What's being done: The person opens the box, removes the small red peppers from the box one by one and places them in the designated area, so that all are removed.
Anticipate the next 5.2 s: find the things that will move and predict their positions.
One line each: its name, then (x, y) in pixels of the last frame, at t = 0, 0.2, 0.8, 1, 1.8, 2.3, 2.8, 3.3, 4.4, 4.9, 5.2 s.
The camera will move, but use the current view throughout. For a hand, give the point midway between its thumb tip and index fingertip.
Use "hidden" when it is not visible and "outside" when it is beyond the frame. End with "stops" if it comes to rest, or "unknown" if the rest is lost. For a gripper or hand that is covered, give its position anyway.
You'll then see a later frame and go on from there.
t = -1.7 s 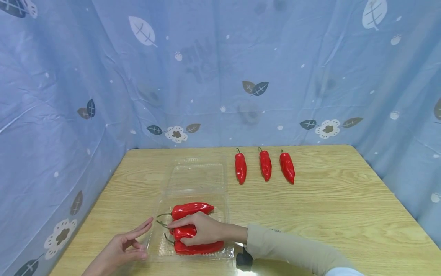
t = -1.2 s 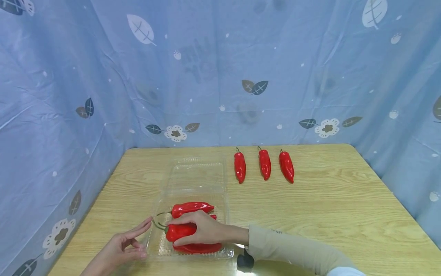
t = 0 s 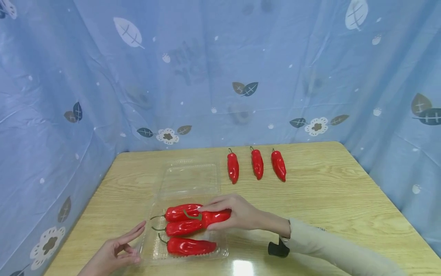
red pepper: (220, 219) (230, 213) (271, 195) (279, 195) (311, 195) (315, 177) (311, 164) (308, 164) stops
right hand: (204, 222) (215, 216) (259, 196) (267, 195) (304, 184) (315, 163) (312, 151) (310, 153) (313, 153) (321, 150) (321, 151)

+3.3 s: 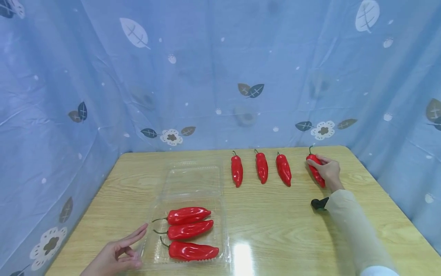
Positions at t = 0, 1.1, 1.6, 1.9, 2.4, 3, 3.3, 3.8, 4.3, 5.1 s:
right hand: (315, 157) (319, 158) (327, 155) (328, 156) (303, 176) (250, 219) (214, 223) (178, 236) (173, 241) (174, 241)

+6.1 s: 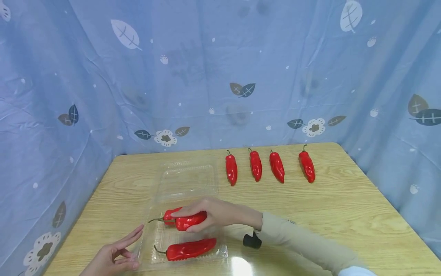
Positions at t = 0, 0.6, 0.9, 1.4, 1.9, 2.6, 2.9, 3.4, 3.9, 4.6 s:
red pepper: (196, 220) (249, 215) (273, 214) (290, 233) (271, 240) (249, 224) (242, 218) (237, 216) stops
right hand: (181, 227) (235, 218) (261, 210) (280, 219) (266, 220) (247, 207) (240, 202) (235, 202) stops

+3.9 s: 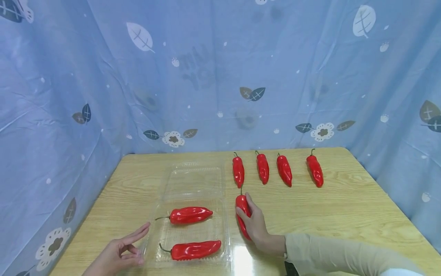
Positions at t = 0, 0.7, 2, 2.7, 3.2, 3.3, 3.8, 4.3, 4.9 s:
red pepper: (195, 250) (195, 250) (195, 250) (195, 250) (195, 250) (195, 250) (195, 248) (200, 243) (198, 221)
right hand: (242, 203) (242, 202) (253, 194) (214, 225) (187, 244) (187, 248) (187, 254) (188, 255) (179, 228)

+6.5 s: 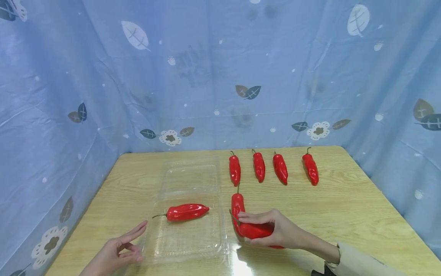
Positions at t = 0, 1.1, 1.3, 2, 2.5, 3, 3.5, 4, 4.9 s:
red pepper: (261, 233) (277, 235) (273, 230) (266, 215) (266, 214) (265, 212) stops
right hand: (245, 231) (271, 214) (269, 210) (264, 199) (265, 198) (266, 197) (269, 190) (254, 197) (191, 219)

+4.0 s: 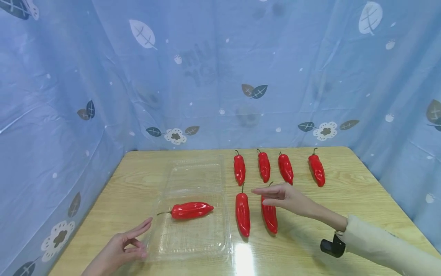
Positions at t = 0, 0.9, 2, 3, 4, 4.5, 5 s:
red pepper: (192, 210) (192, 211) (197, 229) (197, 230) (228, 239) (269, 222) (304, 232)
right hand: (259, 197) (195, 217) (188, 235) (184, 240) (214, 246) (252, 226) (287, 220)

